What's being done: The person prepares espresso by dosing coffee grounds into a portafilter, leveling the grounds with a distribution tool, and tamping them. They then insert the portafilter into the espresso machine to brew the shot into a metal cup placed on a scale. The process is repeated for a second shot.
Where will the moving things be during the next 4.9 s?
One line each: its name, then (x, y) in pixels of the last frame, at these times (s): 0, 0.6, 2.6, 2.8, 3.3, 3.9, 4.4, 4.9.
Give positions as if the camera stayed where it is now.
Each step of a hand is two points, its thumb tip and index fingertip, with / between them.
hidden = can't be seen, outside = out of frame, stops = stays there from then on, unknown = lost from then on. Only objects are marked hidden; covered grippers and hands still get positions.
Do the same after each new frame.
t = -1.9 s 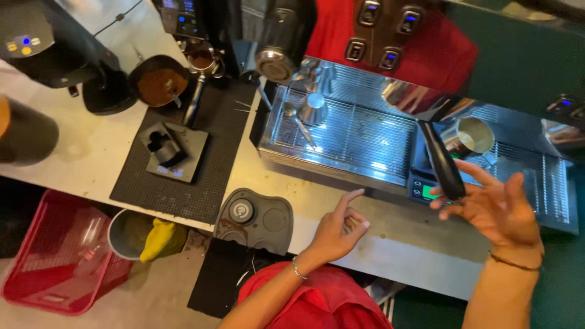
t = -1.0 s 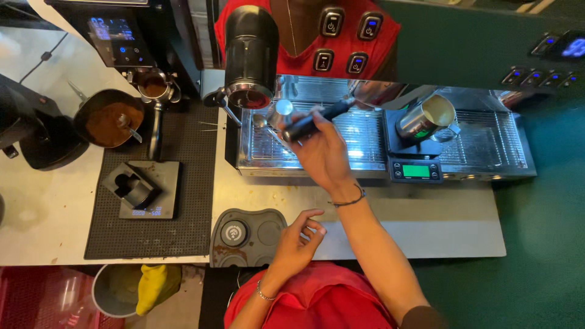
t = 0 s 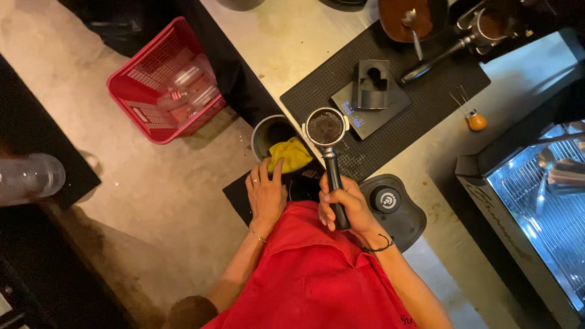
spouted steel portafilter with black handle: (330, 159) (306, 157) (295, 189) (299, 187) (315, 198) (306, 216) (307, 201) (359, 199)
yellow and gray cloth: (290, 155) (236, 182) (254, 179) (255, 173) (270, 183) (286, 197) (293, 230) (262, 225)
left hand: (285, 185)/(285, 163) (211, 192)/(223, 179) (276, 217)/(251, 178) (273, 186)/(237, 145) (225, 180)/(240, 154) (293, 192)/(310, 193) (307, 207)/(293, 156) (294, 211)/(297, 176)
right hand: (324, 201)/(323, 193) (311, 193)/(306, 186) (306, 216)/(302, 209) (308, 220)/(295, 203) (326, 234)/(320, 220) (320, 255)/(324, 240) (331, 219)/(330, 205) (349, 237)/(349, 228)

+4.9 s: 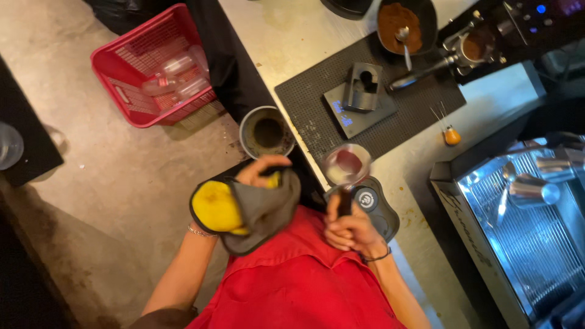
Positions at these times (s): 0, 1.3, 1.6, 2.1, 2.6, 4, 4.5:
spouted steel portafilter with black handle: (346, 185) (403, 169) stops
steel portafilter with black handle: (443, 64) (443, 64) (443, 64) (447, 78) (378, 102) (367, 103) (367, 103)
yellow and gray cloth: (245, 208) (275, 158) (276, 152) (271, 155) stops
metal spoon: (405, 46) (405, 46) (405, 46) (405, 46) (405, 46) (414, 43) (445, 34)
metal dosing ring: (475, 47) (475, 47) (475, 47) (468, 51) (386, 69) (373, 75) (373, 75)
left hand: (280, 195)/(286, 163) (274, 142)/(282, 131) (295, 143)/(295, 132) (299, 99)/(296, 86) (314, 76)/(312, 65) stops
right hand: (330, 227)/(331, 218) (404, 164)/(413, 155) (420, 72)/(437, 77) (430, 89)/(423, 93) (376, 113)/(365, 119) (426, 42)/(423, 46) (476, 13)/(473, 13)

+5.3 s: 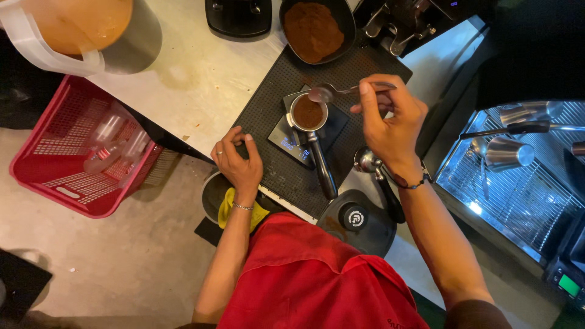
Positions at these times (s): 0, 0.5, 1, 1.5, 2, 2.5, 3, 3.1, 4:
steel portafilter with black handle: (314, 143) (314, 143) (314, 143) (316, 143) (346, 182) (367, 277) (363, 289) (355, 286) (347, 277)
metal spoon: (347, 90) (354, 85) (334, 55) (326, 49) stops
metal dosing ring: (308, 112) (308, 112) (308, 112) (309, 110) (340, 148) (370, 251) (371, 267) (360, 263) (361, 259)
left hand: (246, 134)/(240, 129) (246, 134)/(240, 129) (244, 136)/(240, 130) (249, 135)/(243, 130) (259, 146)/(250, 139) (322, 223)/(321, 211) (324, 224)/(323, 214) (324, 226)/(325, 222) (339, 291)/(335, 293)
right hand: (366, 84)/(362, 83) (382, 69)/(377, 71) (351, 62)/(347, 57) (305, 164)/(307, 168) (338, 196)/(337, 195) (370, 284)/(357, 283) (364, 295)/(354, 293) (358, 291)/(349, 291) (351, 283)/(391, 269)

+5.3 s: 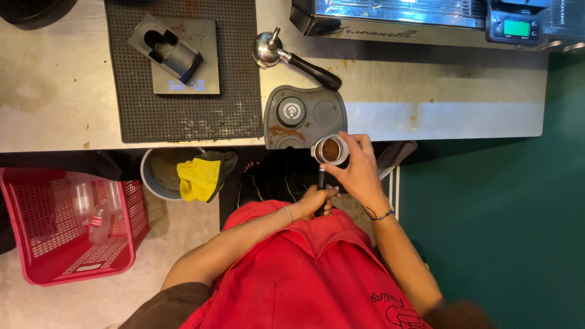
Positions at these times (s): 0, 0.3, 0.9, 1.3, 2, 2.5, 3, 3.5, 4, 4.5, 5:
needle tool with orange wooden handle: outside outside outside outside (361, 128) hidden hidden hidden hidden hidden hidden
right hand: (323, 168)/(340, 134) (318, 170)/(333, 134) outside outside (359, 140)/(356, 118) (334, 162)/(326, 153) (337, 169)/(347, 168) (348, 163)/(348, 159) (336, 157)/(332, 142) (336, 153)/(333, 144) (338, 172)/(338, 169)

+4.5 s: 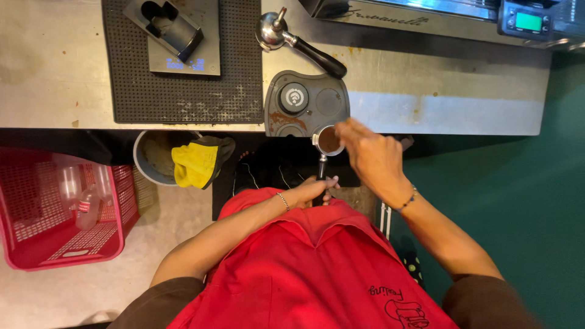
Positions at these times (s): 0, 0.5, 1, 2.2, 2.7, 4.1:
needle tool with orange wooden handle: hidden hidden (364, 145) (369, 99) stops
left hand: (339, 179)/(337, 188) (340, 180)/(338, 188) (338, 178)/(339, 187) (337, 181)/(333, 186) (337, 180)/(334, 186) (337, 195)/(337, 189)
right hand: (343, 141)/(339, 132) (344, 161)/(344, 157) (364, 156)/(363, 136) (320, 152)/(323, 131) (341, 150)/(363, 148) (322, 162)/(331, 163)

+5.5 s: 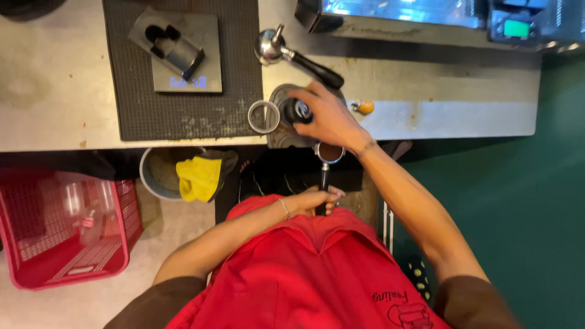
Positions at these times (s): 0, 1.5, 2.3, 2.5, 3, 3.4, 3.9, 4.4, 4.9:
steel portafilter with black handle: (324, 172) (325, 172) (326, 171) (328, 170) (295, 202) (212, 159) (43, 41) outside outside
round black coffee distributor with white logo: (299, 111) (335, 149) (331, 112) (331, 112) (331, 112) (331, 112) (331, 112) hidden hidden
left hand: (342, 196)/(343, 194) (343, 196)/(343, 194) (348, 200)/(345, 193) (343, 206)/(339, 193) (305, 195)/(281, 162) (144, 166)/(154, 165) (145, 104)/(148, 112) stops
right hand: (296, 129)/(288, 96) (325, 151)/(332, 117) (342, 172)/(350, 173) (314, 185)/(317, 187) (302, 222)/(305, 225) (213, 182)/(225, 187) (53, 69)/(70, 76) outside/(24, 18) (3, 6)/(31, 19)

